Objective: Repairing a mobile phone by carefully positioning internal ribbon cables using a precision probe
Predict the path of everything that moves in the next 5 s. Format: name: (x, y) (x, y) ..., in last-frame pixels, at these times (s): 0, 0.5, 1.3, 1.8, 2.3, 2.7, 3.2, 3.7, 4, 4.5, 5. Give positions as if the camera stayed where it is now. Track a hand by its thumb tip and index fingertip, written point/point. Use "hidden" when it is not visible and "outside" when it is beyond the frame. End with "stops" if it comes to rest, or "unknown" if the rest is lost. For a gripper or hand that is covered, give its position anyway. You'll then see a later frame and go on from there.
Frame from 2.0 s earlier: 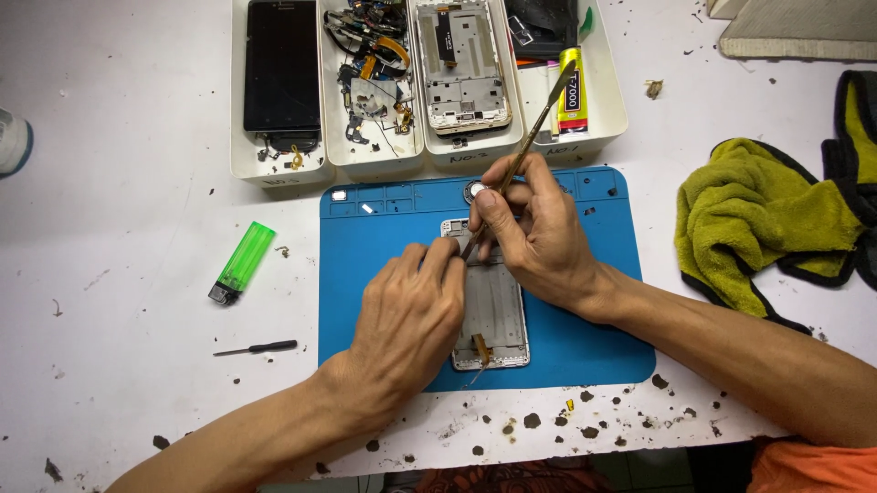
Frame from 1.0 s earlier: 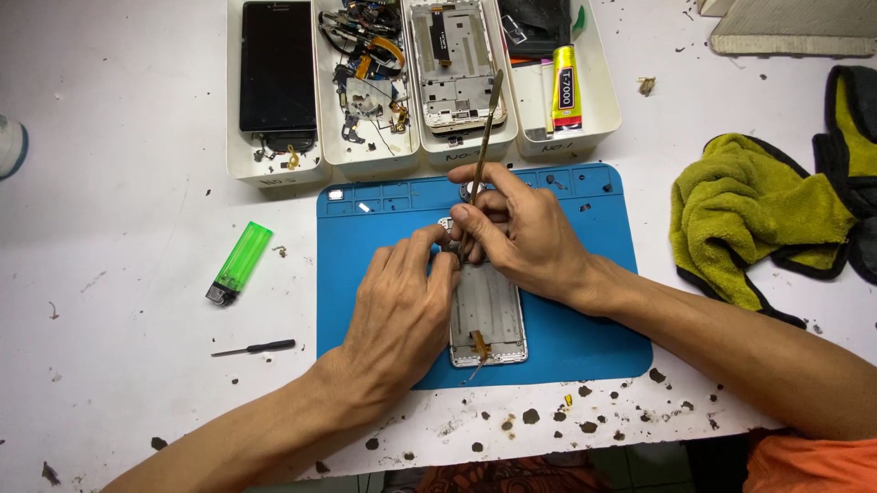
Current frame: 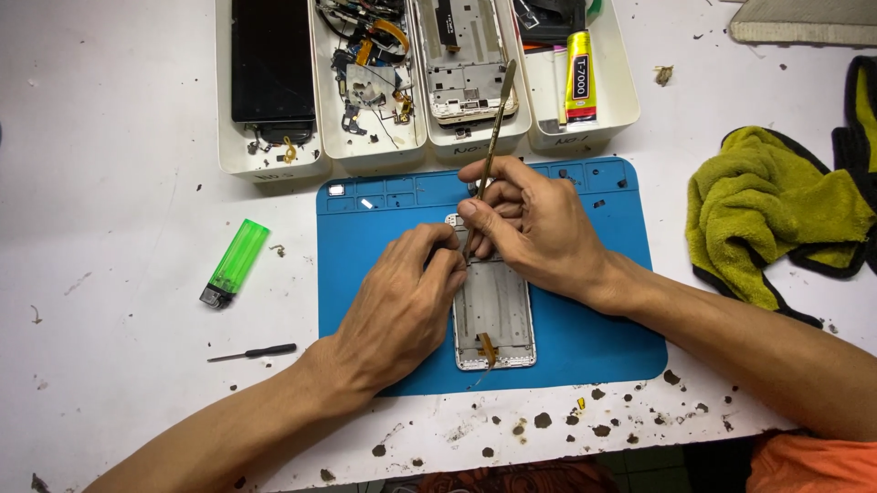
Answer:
right hand: (469, 204)/(463, 172) (468, 204)/(464, 169) (463, 205)/(454, 168) (464, 211)/(460, 178) (466, 210)/(462, 185) (471, 202)/(467, 181) (473, 202)/(470, 181) (471, 203)/(467, 182) (463, 207)/(460, 182) (467, 202)/(463, 178) (464, 213)/(460, 194)

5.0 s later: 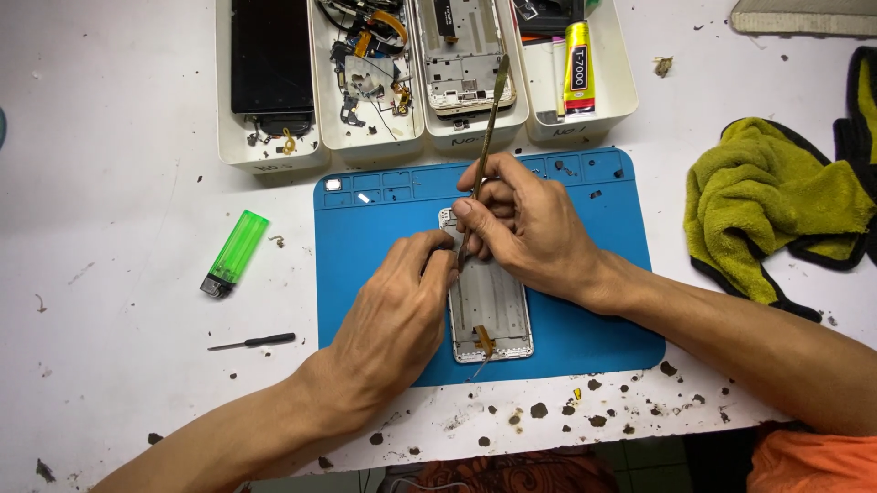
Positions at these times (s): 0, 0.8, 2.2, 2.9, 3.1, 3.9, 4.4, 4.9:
right hand: (461, 203)/(458, 184) (458, 206)/(455, 185) (458, 207)/(455, 188) (456, 209)/(456, 193) (454, 212)/(453, 197) (451, 215)/(451, 202) (453, 215)/(452, 204) (454, 216)/(466, 208)

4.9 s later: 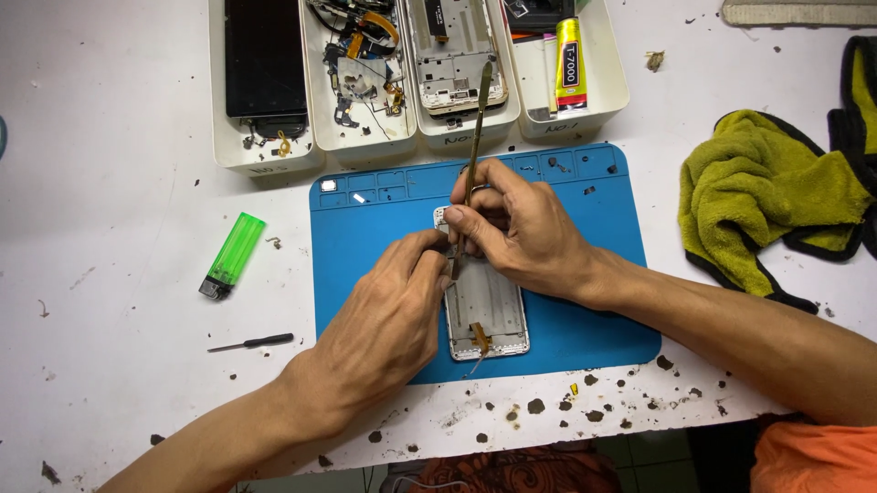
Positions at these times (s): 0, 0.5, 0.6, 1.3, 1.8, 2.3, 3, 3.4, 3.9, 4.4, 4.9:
long metal precision probe: (471, 170) (468, 174) (468, 174) (466, 176) (466, 177) (468, 177) (466, 182) (509, 150) (477, 181) stops
left hand: (441, 276)/(444, 269) (440, 276)/(445, 265) (438, 274)/(442, 267) (441, 276)/(441, 272) (439, 276)/(441, 274) (441, 280)/(441, 275) (440, 278)/(440, 281) (441, 283)/(441, 276) (445, 285)/(440, 283) (453, 300)/(435, 288) (436, 301)/(433, 308)
right hand: (447, 214)/(458, 206) (442, 221)/(456, 214) (443, 220)/(455, 213) (442, 222)/(457, 215) (442, 225)/(454, 216) (443, 223)/(455, 217) (445, 229)/(452, 219) (468, 197)/(478, 185) (448, 227)/(461, 220) stops

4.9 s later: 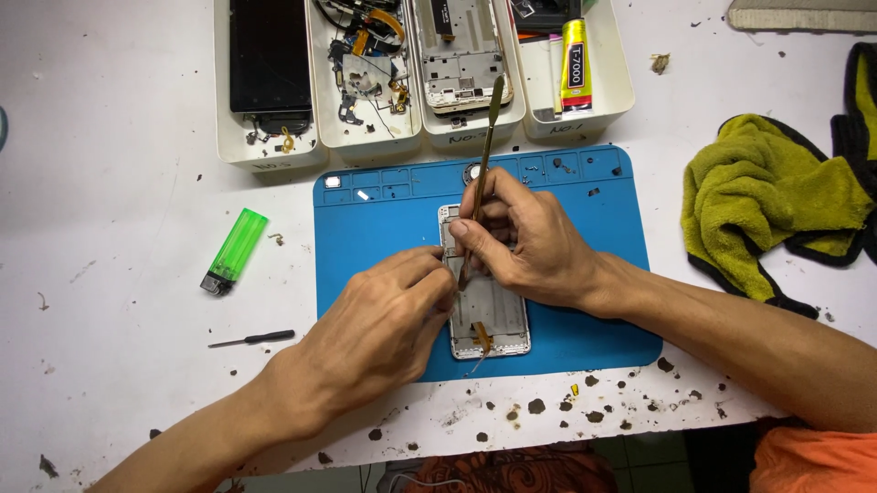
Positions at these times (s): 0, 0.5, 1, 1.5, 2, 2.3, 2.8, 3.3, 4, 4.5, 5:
left hand: (439, 299)/(436, 307) (439, 296)/(436, 306) (443, 302)/(437, 307) (447, 300)/(439, 314) (428, 314)/(447, 321) (471, 355)/(460, 311) (470, 365)/(460, 320) (473, 364)/(462, 323) (472, 363)/(464, 327) (470, 361)/(465, 327) (468, 358)/(462, 325)

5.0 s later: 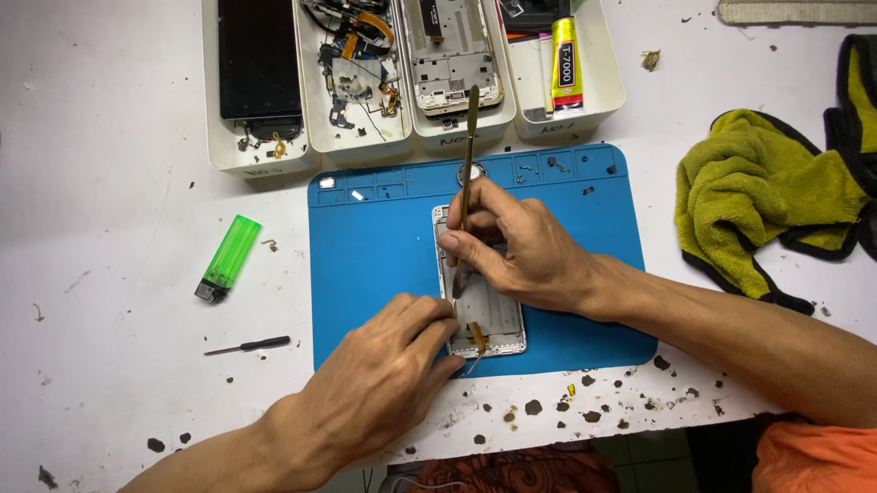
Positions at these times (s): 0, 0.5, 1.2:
long metal precision probe: (466, 192) (489, 161) (475, 166)
right hand: (443, 241)/(450, 227) (468, 195)/(472, 190) (447, 216)/(454, 206)

